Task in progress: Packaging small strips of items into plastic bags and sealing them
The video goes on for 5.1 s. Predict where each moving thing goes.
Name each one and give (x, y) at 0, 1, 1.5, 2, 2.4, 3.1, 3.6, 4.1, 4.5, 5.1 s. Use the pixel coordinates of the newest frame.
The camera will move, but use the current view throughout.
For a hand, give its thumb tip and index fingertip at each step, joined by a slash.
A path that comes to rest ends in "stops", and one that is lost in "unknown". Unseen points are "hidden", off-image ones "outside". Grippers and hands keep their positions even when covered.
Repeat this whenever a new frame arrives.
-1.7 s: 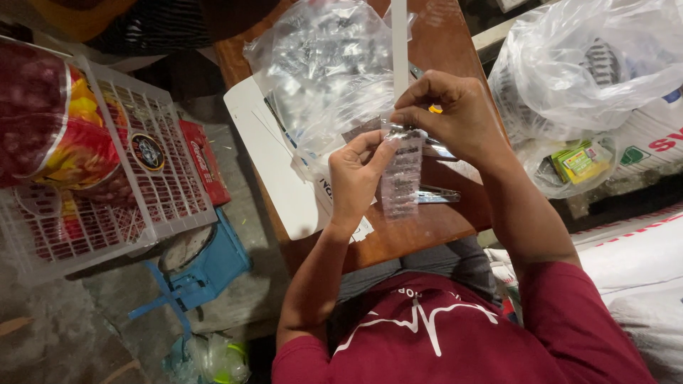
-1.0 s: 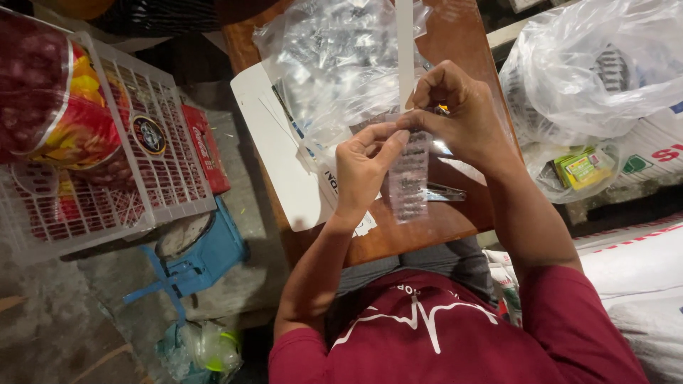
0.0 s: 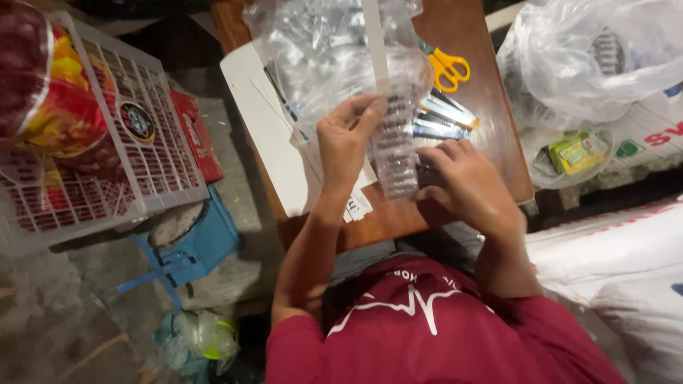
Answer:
cardboard strip with clear sachets: (391, 115) (404, 123) (413, 126) (412, 132) (410, 138) (411, 124) (315, 183) (260, 168) (272, 170) (364, 160)
orange-tipped metal stapler: (429, 171) (468, 89) (438, 110) (441, 112) (437, 116) (455, 147) (429, 177) stops
left hand: (385, 104)/(383, 98) (400, 120)/(402, 111) (409, 122)/(412, 112) (410, 125)/(412, 112) (407, 125)/(409, 112) (406, 125)/(405, 116) (301, 177)/(305, 170) (245, 185)/(271, 169) (263, 175)/(283, 169) (347, 152)/(354, 150)
right hand: (425, 196)/(420, 153) (450, 120)/(450, 69) (417, 141)/(426, 100) (420, 137)/(433, 109) (412, 135)/(419, 102) (447, 167)/(453, 136) (408, 139)/(410, 137) (376, 127)/(364, 121) (359, 143)/(366, 115) (439, 104)/(442, 103)

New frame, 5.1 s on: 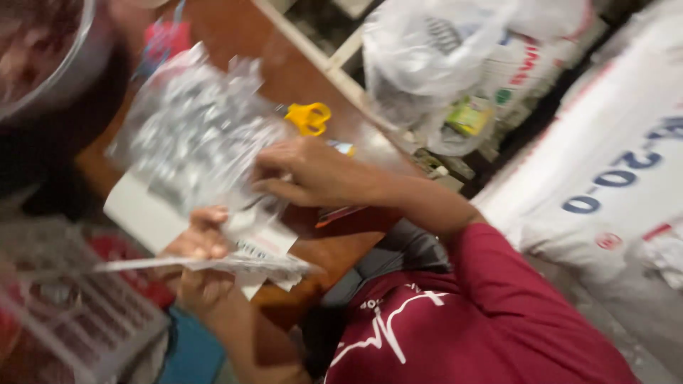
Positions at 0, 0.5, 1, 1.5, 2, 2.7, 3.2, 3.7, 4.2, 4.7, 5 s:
cardboard strip with clear sachets: (219, 263) (209, 215) (215, 218) (206, 239) (199, 234) (232, 197) (235, 201) (254, 201) (249, 209) (243, 214) (244, 216)
small clear sachet of dark bits: (259, 197) (276, 183) (234, 201) (233, 205) (216, 217) (238, 175) (249, 168) (233, 195) (234, 198) stops
left hand: (196, 267)/(205, 259) (238, 221)/(235, 223) (223, 222)/(217, 221) (214, 243)/(211, 247) (211, 242)/(210, 239) (227, 202)/(225, 194) (228, 199)/(224, 192) (247, 202)/(245, 194) (247, 203)/(245, 196) (231, 207)/(230, 194) (230, 205)/(232, 199)
right hand: (255, 188)/(262, 181) (257, 165)/(252, 161) (224, 184)/(219, 172) (229, 207)/(213, 180) (207, 212)/(196, 203) (228, 161)/(233, 156) (248, 151)/(251, 142) (223, 187)/(227, 181) (219, 186)/(229, 173) (219, 192)/(225, 175) (217, 197)/(222, 177)

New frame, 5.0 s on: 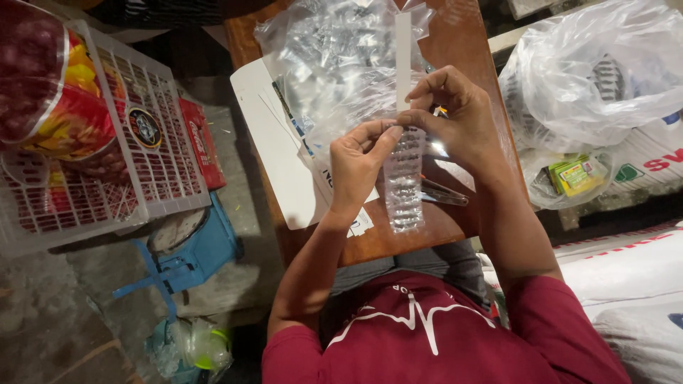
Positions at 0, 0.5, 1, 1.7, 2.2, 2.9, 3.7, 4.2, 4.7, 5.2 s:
cardboard strip with clear sachets: (404, 147) (400, 142) (405, 146) (410, 153) (409, 159) (406, 144) (286, 173) (273, 172) (307, 174) (374, 130)
orange-tipped metal stapler: (443, 192) (431, 180) (483, 151) (439, 130) (436, 132) (455, 138) (437, 187) stops
left hand: (397, 130)/(397, 126) (394, 126)/(393, 120) (402, 131)/(400, 123) (412, 140)/(409, 129) (406, 138)/(408, 129) (403, 132)/(403, 125) (286, 182)/(301, 181) (271, 177)/(288, 175) (302, 168)/(312, 167) (364, 114)/(362, 112)
right hand: (397, 116)/(416, 100) (435, 198)/(432, 167) (459, 178)/(471, 131) (416, 159)/(424, 119) (417, 152)/(423, 122) (445, 154)/(448, 124) (401, 143)/(381, 137) (375, 132)/(365, 133) (383, 134)/(374, 129) (394, 122)/(396, 125)

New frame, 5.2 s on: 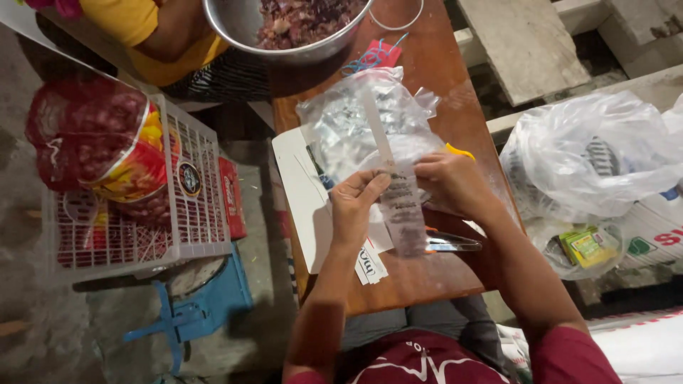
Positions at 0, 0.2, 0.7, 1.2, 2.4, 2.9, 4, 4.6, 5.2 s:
cardboard strip with clear sachets: (397, 187) (400, 186) (419, 198) (431, 203) (421, 212) (404, 212) (406, 217) (332, 272) (256, 239)
small clear sachet of dark bits: (422, 181) (436, 169) (430, 177) (438, 186) (427, 189) hidden hidden hidden hidden
left hand: (390, 174)/(387, 173) (396, 177)/(395, 177) (419, 183)/(416, 180) (428, 196)/(427, 192) (422, 194)/(420, 190) (398, 185)/(396, 179) (399, 190)/(400, 186) (316, 259)/(330, 260) (233, 236)/(246, 236)
right hand: (412, 183)/(414, 186) (443, 163)/(434, 151) (439, 172)/(441, 165) (440, 173)/(454, 159) (434, 174)/(446, 147) (479, 247)/(463, 232) (447, 251)/(458, 233) (470, 269)/(470, 269) (348, 289)/(343, 284)

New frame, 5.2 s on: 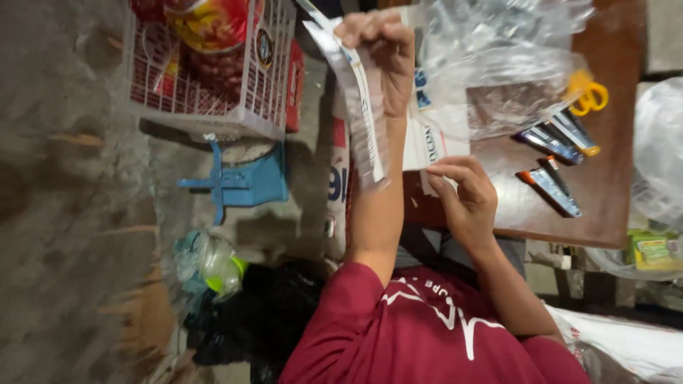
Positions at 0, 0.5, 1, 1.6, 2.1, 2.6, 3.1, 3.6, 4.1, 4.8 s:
cardboard strip with clear sachets: (357, 85) (365, 94) (373, 93) (391, 83) (392, 90) (393, 94) (443, 91) (573, 105) (550, 120) (547, 127)
orange-tipped metal stapler: (551, 187) (551, 187) (551, 187) (551, 187) (551, 187) (551, 187) (551, 187) (551, 187) (551, 177) (639, 119)
left hand: (334, 73)/(349, 76) (330, 109)/(337, 113) (322, 127)/(327, 132) (382, 54)/(385, 66) (385, 61)/(388, 68) (404, 85)/(398, 83) (436, 86)/(446, 80) (575, 88)/(574, 88) (563, 94)/(560, 88) (568, 105)/(561, 102)
right hand: (432, 175)/(431, 166) (420, 159)/(403, 148) (426, 157)/(406, 144) (445, 143)/(418, 124) (448, 133)/(422, 111) (458, 122)/(431, 93) (528, 145)/(530, 120) (597, 162)/(601, 151) (536, 193)/(576, 168) (604, 130)/(639, 83)

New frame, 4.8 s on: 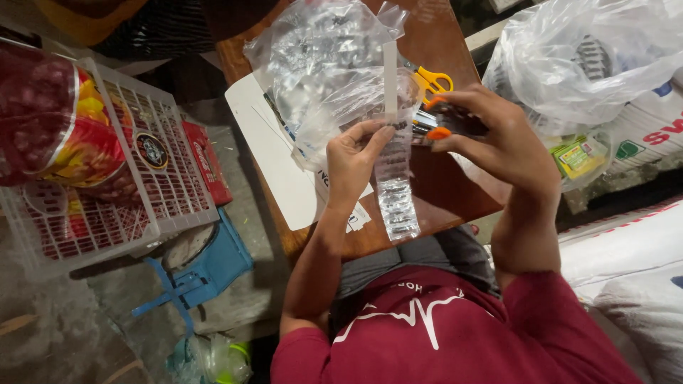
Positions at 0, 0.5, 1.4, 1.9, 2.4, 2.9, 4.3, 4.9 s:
cardboard strip with clear sachets: (393, 155) (396, 154) (398, 164) (399, 168) (384, 146) (272, 188) (337, 179) (370, 140)
orange-tipped metal stapler: (457, 119) (450, 104) (419, 125) (418, 126) (436, 176) (414, 191) stops
left hand: (397, 131)/(393, 128) (394, 134)/(393, 125) (397, 135)/(398, 127) (394, 138)/(395, 127) (381, 136)/(375, 129) (250, 186)/(268, 172) (313, 145)/(315, 148) (358, 117)/(355, 111)
right hand: (428, 148)/(432, 100) (430, 129)/(430, 82) (401, 146)/(412, 121) (393, 142)/(401, 122) (425, 191)/(428, 164) (367, 136)/(351, 135) (364, 121)/(366, 128) (408, 65)/(408, 65)

